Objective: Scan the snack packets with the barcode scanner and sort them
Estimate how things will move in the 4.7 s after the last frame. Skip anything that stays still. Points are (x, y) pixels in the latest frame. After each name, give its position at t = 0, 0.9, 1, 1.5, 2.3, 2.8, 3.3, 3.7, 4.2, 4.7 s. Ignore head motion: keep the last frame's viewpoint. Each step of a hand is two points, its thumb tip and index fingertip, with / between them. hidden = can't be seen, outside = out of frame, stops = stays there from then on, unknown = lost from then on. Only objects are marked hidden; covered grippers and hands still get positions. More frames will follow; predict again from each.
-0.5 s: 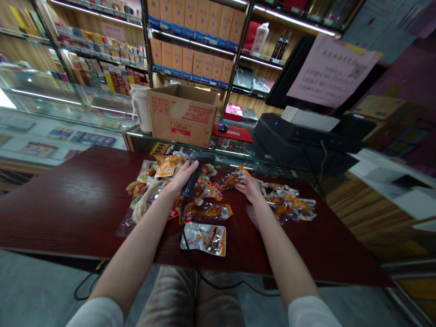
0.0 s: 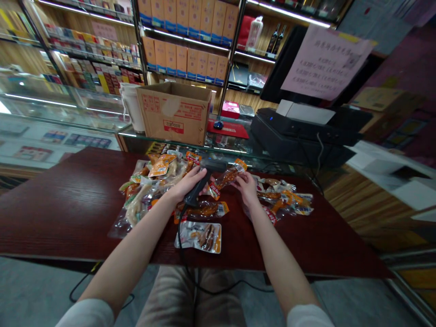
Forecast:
black barcode scanner: (202, 179) (207, 179) (207, 177) (217, 191) (210, 167) (209, 178) (214, 178) (208, 174) (188, 164) (179, 164)
long orange-ended snack packet: (227, 177) (243, 174) (254, 175) (259, 186) (264, 185) hidden hidden hidden hidden hidden
long orange-ended snack packet: (205, 210) (205, 210) (205, 210) (205, 210) (210, 196) (233, 177) (232, 177) (250, 182) (245, 182) (250, 179)
left hand: (211, 170)/(210, 171) (213, 170)/(211, 172) (214, 169)/(213, 172) (222, 184)/(217, 186) (218, 158)/(215, 160) (217, 167)/(215, 169) (222, 172)/(218, 174) (214, 167)/(213, 165) (193, 156)/(190, 155) (183, 153)/(181, 156)
right hand: (236, 176)/(240, 175) (252, 174)/(257, 174) (262, 175)/(268, 173) (264, 180)/(280, 172) (221, 190)/(226, 194) (249, 170)/(252, 173) (239, 175)/(244, 171) (259, 175)/(267, 166) (246, 184)/(248, 179) (226, 175)/(228, 171)

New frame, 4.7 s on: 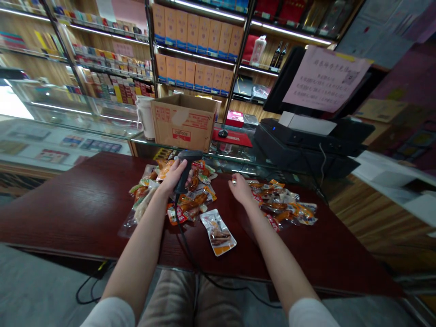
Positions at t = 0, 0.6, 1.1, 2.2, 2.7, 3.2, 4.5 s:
black barcode scanner: (185, 169) (187, 169) (208, 181) (212, 184) (213, 184) (213, 184) (183, 161)
small clear packet of brown meat: (206, 171) (217, 174) (243, 180) (246, 184) (242, 186) (242, 184) (269, 187)
left hand: (190, 160)/(188, 162) (192, 162)/(191, 163) (215, 176)/(213, 175) (217, 177)/(216, 177) (221, 179)/(217, 180) (221, 180)/(216, 181) (179, 155)/(189, 158)
right hand: (230, 181)/(231, 178) (212, 178)/(219, 173) (244, 182)/(246, 178) (248, 182)/(241, 177) (247, 178)/(240, 178) (244, 179)/(241, 178) unknown

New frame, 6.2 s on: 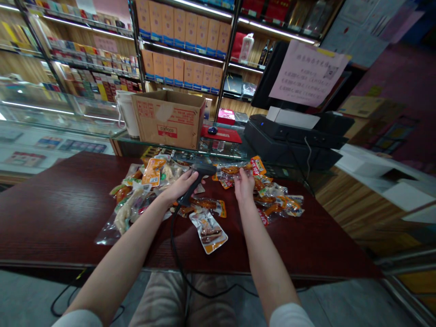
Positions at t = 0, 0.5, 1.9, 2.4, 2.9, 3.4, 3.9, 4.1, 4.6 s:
black barcode scanner: (196, 179) (194, 177) (175, 172) (182, 173) (194, 176) (196, 177) (139, 161) (133, 163) (144, 170)
long orange and red snack packet: (240, 171) (243, 171) (267, 184) (267, 184) (267, 184) (267, 184) hidden hidden hidden
flat white-backed snack packet: (201, 175) (201, 175) (187, 172) (208, 178) (226, 173) (230, 172) (232, 180) (222, 188) (222, 188)
left hand: (202, 172)/(201, 178) (198, 168)/(199, 175) (179, 158)/(179, 164) (187, 162)/(186, 167) (199, 170)/(199, 180) (201, 171)/(198, 177) (149, 159)/(146, 158) (140, 161)/(139, 162) (148, 166)/(150, 166)
right hand: (240, 169)/(245, 170) (246, 168)/(254, 166) (199, 176)/(208, 174) (220, 179)/(224, 176) (232, 181)/(238, 174) (238, 179)/(242, 171) (241, 181)/(246, 174) (211, 184)/(211, 176) (181, 175)/(184, 176)

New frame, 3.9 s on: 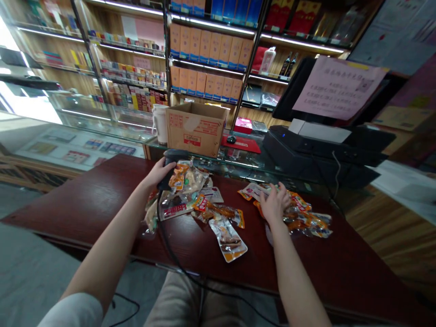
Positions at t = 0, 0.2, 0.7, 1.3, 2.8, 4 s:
black barcode scanner: (170, 165) (163, 167) (172, 173) (177, 175) (179, 179) (180, 179)
flat white-backed snack packet: (258, 191) (255, 200) stops
flat orange packet with white back: (197, 181) (197, 181) (197, 180) (220, 172) (241, 193) hidden
long orange packet of brown meat: (219, 212) (219, 212) (219, 212) (219, 212) (219, 212) (221, 183)
left hand: (179, 164)/(175, 163) (170, 166)/(168, 166) (176, 171)/(177, 170) (181, 174)/(182, 171) (182, 174)/(189, 174) (181, 175)/(186, 173)
right hand: (261, 192)/(266, 186) (231, 192)/(231, 185) (202, 181)/(205, 182) (221, 171)/(221, 172) (233, 197)/(230, 189) (223, 169)/(217, 171)

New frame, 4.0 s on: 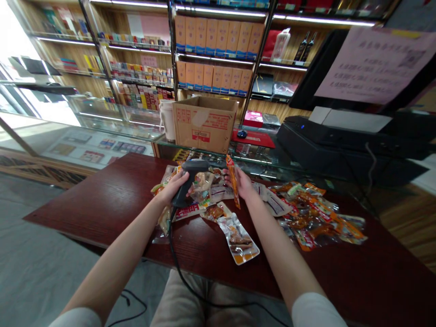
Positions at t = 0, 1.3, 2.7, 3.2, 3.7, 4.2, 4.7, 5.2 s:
black barcode scanner: (189, 178) (196, 181) (202, 180) (200, 178) (200, 181) (202, 181) (209, 185) (218, 192)
long orange packet of brown meat: (233, 181) (237, 181) (257, 189) (277, 203) stops
silver and orange snack pouch: (239, 239) (239, 239) (239, 239) (239, 239) (242, 233) (246, 179) (262, 191) (262, 190)
left hand: (191, 173)/(195, 171) (198, 178)/(203, 180) (211, 177)/(209, 176) (208, 173)/(206, 175) (206, 175)/(206, 175) (208, 177)/(207, 176) (213, 183)/(217, 179) (222, 191)/(223, 192)
right hand: (234, 166)/(228, 169) (236, 169)/(237, 171) (248, 176)/(254, 172) (232, 203)/(235, 202) (234, 210)/(234, 211) (253, 171)/(256, 172) (262, 172)/(258, 168) unknown

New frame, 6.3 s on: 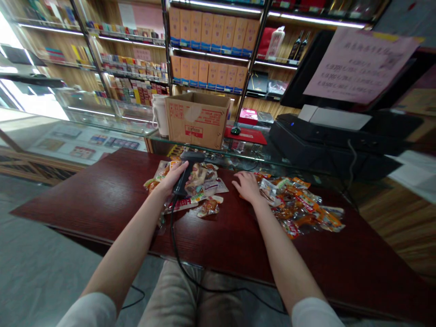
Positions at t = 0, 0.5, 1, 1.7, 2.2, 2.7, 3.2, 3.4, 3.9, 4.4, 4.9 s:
black barcode scanner: (187, 170) (189, 170) (197, 177) (196, 173) (186, 169) (177, 165) (179, 166) (181, 167) (193, 173) (198, 173) (199, 173)
flat white packet with red logo: (216, 186) (218, 182) (227, 180) (230, 175) (244, 180) (238, 178) stops
clear packet with pale snack: (198, 174) (198, 174) (198, 174) (198, 174) (198, 174) (198, 174) (199, 177) (208, 174) (229, 177) stops
left hand: (191, 162)/(192, 163) (194, 163)/(193, 165) (201, 175)/(201, 173) (199, 171)/(201, 174) unknown
right hand: (233, 183)/(233, 178) (222, 188)/(228, 179) (231, 179)/(231, 172) (237, 175)/(239, 164) (241, 180)/(241, 177) (215, 177)/(218, 180) (201, 180)/(206, 175) (207, 178)/(214, 169) (228, 179)/(232, 163) (226, 182)/(227, 165) (226, 182)/(226, 165)

